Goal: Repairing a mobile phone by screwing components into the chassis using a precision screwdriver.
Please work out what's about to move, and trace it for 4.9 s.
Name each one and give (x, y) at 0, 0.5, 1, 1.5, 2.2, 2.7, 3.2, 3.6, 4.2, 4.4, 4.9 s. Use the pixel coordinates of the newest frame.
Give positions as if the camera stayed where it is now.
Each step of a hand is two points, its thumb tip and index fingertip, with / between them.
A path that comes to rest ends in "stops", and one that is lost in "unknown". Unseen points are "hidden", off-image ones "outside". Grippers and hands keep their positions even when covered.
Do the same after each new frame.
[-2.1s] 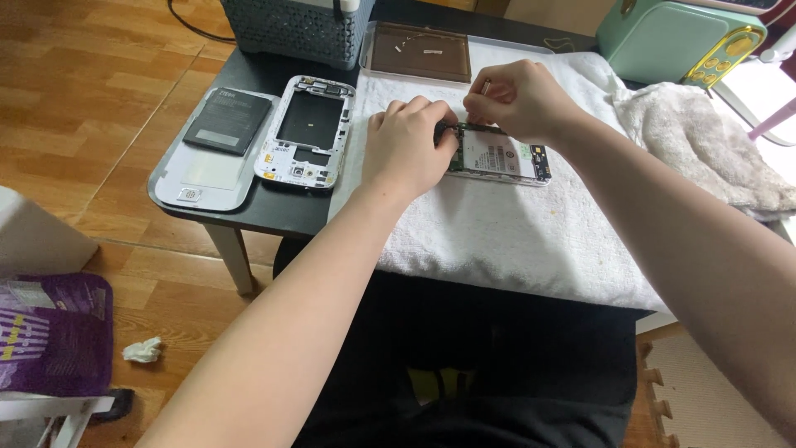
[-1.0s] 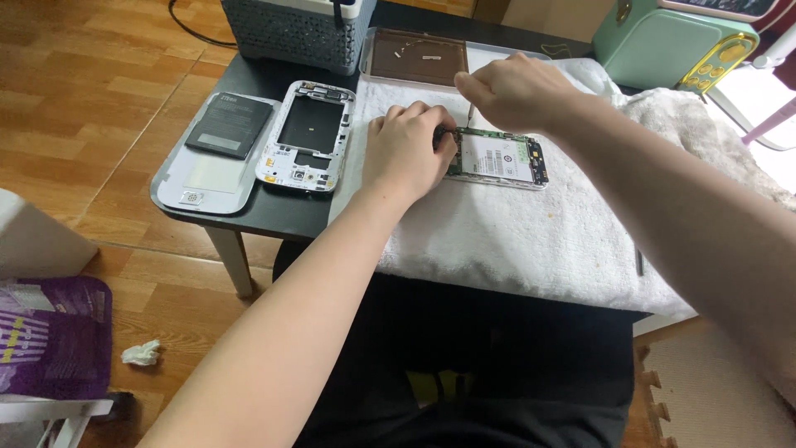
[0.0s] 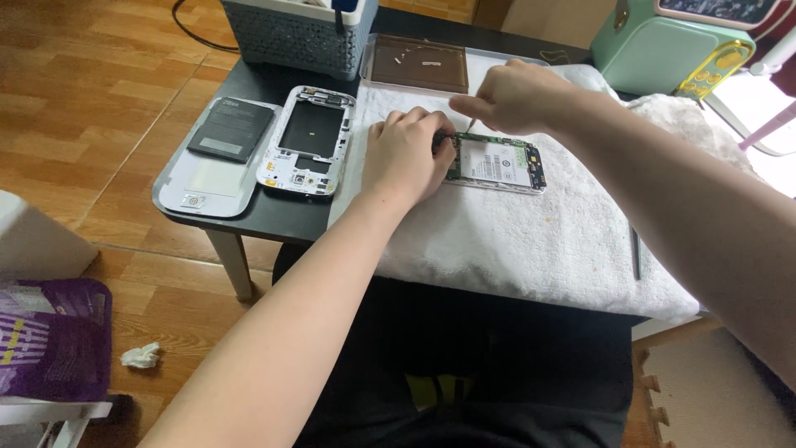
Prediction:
small precision screwdriver: (474, 119) (473, 119) (489, 109) (503, 122) (500, 123) (496, 125) (496, 128) (496, 129) (487, 126) hidden hidden
left hand: (450, 141)/(450, 135) (448, 143)/(451, 135) (451, 139)/(451, 133) (481, 146)/(482, 137) (477, 145)/(481, 140) (477, 142)/(479, 144) (480, 143)/(488, 140) (482, 146)/(485, 138) (469, 144)/(478, 136) stops
right hand: (447, 100)/(504, 129) (467, 104)/(505, 117) (486, 97)/(516, 126) (504, 125)/(502, 135) (502, 119)/(504, 137) (488, 129)/(509, 143) (482, 126)/(517, 147) (509, 121)/(515, 106) (485, 132)/(513, 132) (483, 128)/(510, 136) (485, 123)/(515, 134)

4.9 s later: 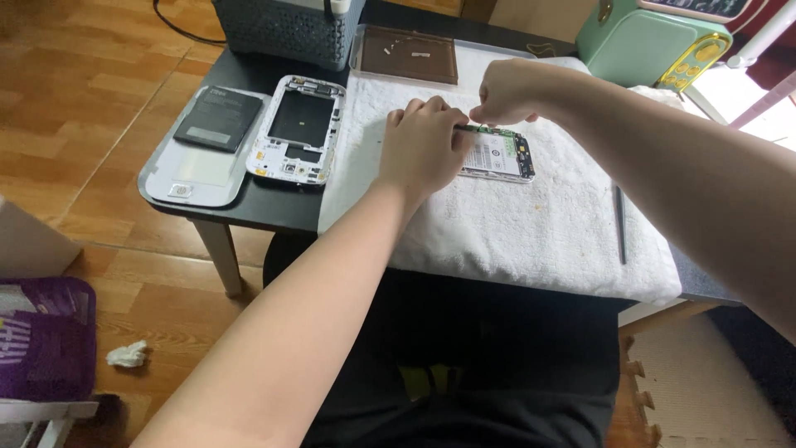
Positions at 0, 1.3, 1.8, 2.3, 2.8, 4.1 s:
left hand: (461, 132)/(467, 127) (506, 148)/(498, 141) (511, 155)/(504, 137) (508, 154)/(502, 140) (503, 148)/(501, 135) (446, 144)/(445, 134)
right hand: (472, 114)/(501, 125) (531, 103)/(523, 119) (520, 109)/(524, 125) (514, 103)/(530, 124) (521, 95)/(530, 125) (504, 160)/(502, 131)

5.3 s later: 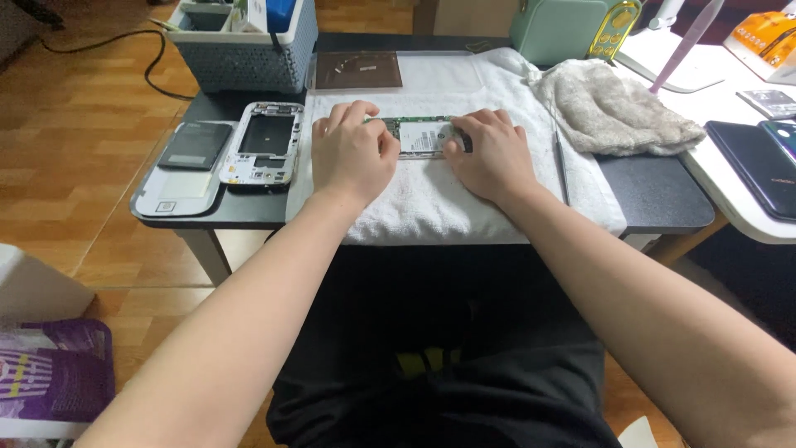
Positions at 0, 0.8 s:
left hand: (383, 136)/(382, 152) (312, 149)/(251, 105)
right hand: (449, 141)/(454, 123) (424, 156)/(443, 120)

